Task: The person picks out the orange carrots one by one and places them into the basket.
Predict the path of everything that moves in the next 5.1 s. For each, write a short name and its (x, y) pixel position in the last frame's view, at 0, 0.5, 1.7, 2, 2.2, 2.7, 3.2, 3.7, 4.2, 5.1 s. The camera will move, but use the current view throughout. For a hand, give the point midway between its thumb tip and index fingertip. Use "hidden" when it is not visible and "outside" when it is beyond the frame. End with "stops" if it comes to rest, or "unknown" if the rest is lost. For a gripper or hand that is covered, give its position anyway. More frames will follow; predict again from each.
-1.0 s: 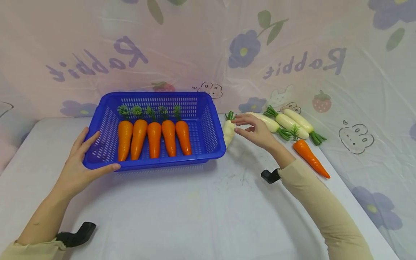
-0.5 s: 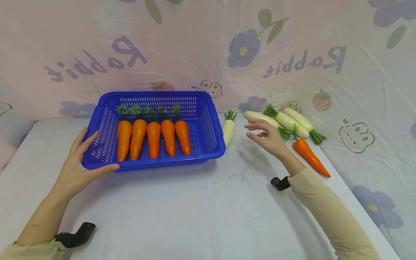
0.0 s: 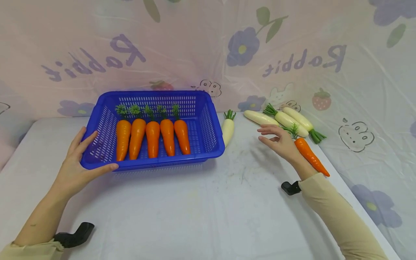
orange carrot with green top: (311, 155) (311, 155) (307, 151) (308, 152) (308, 157) (298, 159) (297, 158) (295, 146) (280, 139) (259, 134)
right hand: (262, 135) (273, 138) (297, 145) (301, 148) (299, 148) (296, 148) (295, 147) (294, 134) (280, 128) (260, 121)

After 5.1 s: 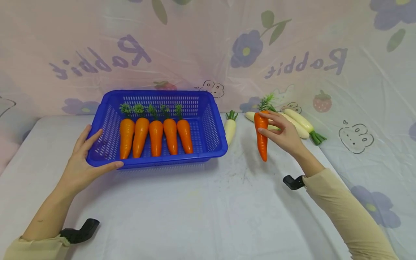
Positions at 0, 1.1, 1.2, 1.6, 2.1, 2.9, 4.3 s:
orange carrot with green top: (262, 134) (231, 113) (228, 111) (217, 108) (202, 103) (189, 106) (197, 133)
right hand: (262, 122) (230, 99) (227, 97) (215, 92) (198, 88) (183, 93) (189, 120)

